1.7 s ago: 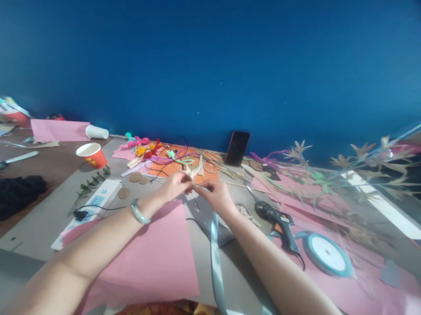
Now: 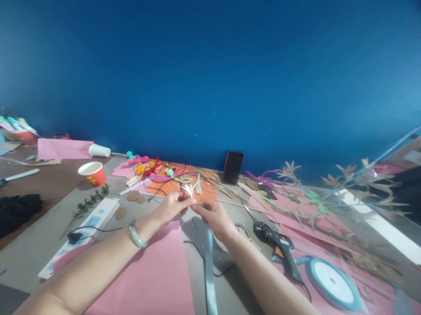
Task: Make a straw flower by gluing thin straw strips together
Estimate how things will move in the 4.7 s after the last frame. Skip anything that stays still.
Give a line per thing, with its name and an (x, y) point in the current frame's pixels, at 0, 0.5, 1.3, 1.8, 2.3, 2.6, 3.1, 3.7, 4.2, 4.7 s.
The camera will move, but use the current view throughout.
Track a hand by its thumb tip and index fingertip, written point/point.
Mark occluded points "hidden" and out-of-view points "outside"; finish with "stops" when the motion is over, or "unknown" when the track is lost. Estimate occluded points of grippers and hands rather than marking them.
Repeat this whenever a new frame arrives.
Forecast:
light blue satin ribbon: (209, 270) (210, 271) (213, 270) (213, 271) (212, 270) (212, 270) (212, 272) (212, 271) (212, 271) (217, 273)

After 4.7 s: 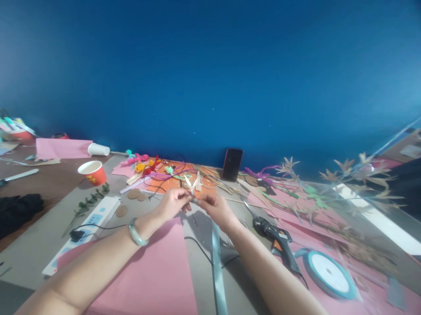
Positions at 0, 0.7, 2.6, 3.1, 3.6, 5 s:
light blue satin ribbon: (218, 267) (220, 269) (215, 289) (213, 286) (198, 287) (192, 286)
black hot glue gun: (275, 236) (275, 236) (275, 238) (266, 238) (252, 238) (232, 230)
left hand: (196, 196)/(193, 201) (196, 196)/(193, 202) (194, 199)/(193, 200) (195, 202)/(196, 202) (197, 206)/(198, 204) (197, 208)/(201, 207)
right hand: (196, 200)/(197, 204) (198, 199)/(199, 204) (275, 244)/(289, 254) unknown

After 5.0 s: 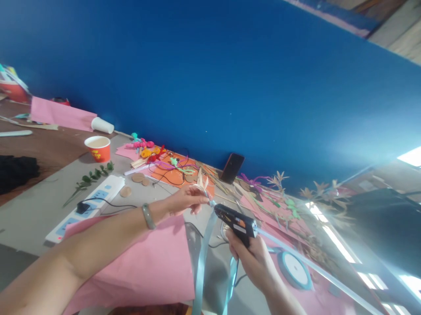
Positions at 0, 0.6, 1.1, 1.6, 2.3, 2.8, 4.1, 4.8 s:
small straw flower: (203, 186) (203, 186) (203, 186) (203, 186) (202, 186) (202, 185) (203, 186) (212, 202)
light blue satin ribbon: (201, 264) (201, 264) (201, 264) (201, 264) (202, 263) (202, 263) (199, 263) (209, 273)
black hot glue gun: (237, 223) (237, 223) (238, 224) (239, 225) (238, 225) (238, 225) (264, 235) (268, 244)
left hand: (211, 200)/(211, 200) (212, 200)/(211, 200) (212, 201)/(211, 200) (211, 201)/(211, 201) (211, 201)/(211, 201) (211, 201)/(211, 200) (209, 199)/(206, 200) (217, 216)/(213, 217)
right hand: (227, 230)/(236, 253) (227, 230)/(237, 253) (227, 231)/(237, 252) (228, 232)/(238, 253) (227, 233)/(234, 251) (228, 232)/(238, 254) (261, 239)/(268, 248) (217, 216)/(211, 224)

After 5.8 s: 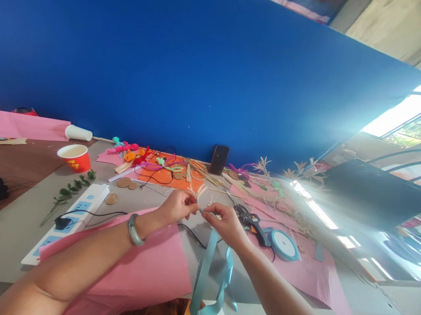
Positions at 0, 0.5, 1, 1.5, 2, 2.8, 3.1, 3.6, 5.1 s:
light blue satin ribbon: (205, 267) (207, 268) (208, 266) (211, 266) (211, 266) (213, 267) stops
left hand: (202, 207)/(196, 207) (201, 201)/(193, 204) (202, 199)/(191, 202) (202, 202)/(191, 202) (202, 205)/(191, 199) (203, 205)/(192, 201) (203, 202)/(189, 201) (202, 202)/(190, 201) (202, 201)/(198, 199)
right hand: (204, 212)/(203, 216) (200, 210)/(199, 214) (200, 208)/(198, 210) (198, 209)/(196, 210) (198, 212)/(198, 214) (198, 211)/(200, 218) (197, 209)/(197, 215) (198, 209)/(198, 213) (204, 210)/(202, 212)

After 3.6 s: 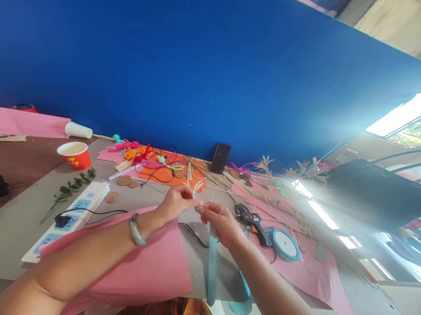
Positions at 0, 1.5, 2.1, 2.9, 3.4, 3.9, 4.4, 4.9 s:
right hand: (199, 208)/(198, 212) (205, 209)/(203, 212) (201, 209)/(199, 211) (199, 211)/(197, 211) (201, 210)/(199, 209) (204, 207)/(202, 211) (206, 210)/(206, 209) (246, 194)/(245, 189)

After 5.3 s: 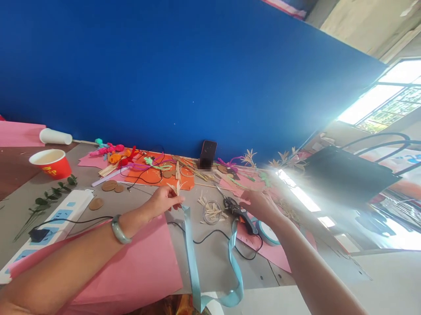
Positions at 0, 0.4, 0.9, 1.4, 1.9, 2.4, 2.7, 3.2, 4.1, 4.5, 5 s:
black hot glue gun: (246, 219) (240, 214) (240, 212) (244, 222) stops
black-handled scissors: (225, 199) (225, 199) (225, 199) (225, 199) (227, 192) (217, 236) (209, 246) (204, 237) stops
left hand: (187, 198)/(180, 200) (187, 198)/(180, 201) (186, 199)/(180, 202) (187, 198)/(180, 200) (186, 194)/(180, 199) (186, 193)/(181, 198) (189, 195)/(183, 200) (189, 197)/(183, 204) stops
right hand: (243, 202)/(242, 201) (246, 220)/(246, 217) (248, 219)/(249, 217) (234, 204)/(237, 205) (230, 197)/(233, 200) (221, 254)/(222, 255) (218, 259)/(216, 271) (222, 251)/(209, 262) (213, 243)/(205, 259) (214, 242)/(208, 260) (215, 243)/(211, 261)

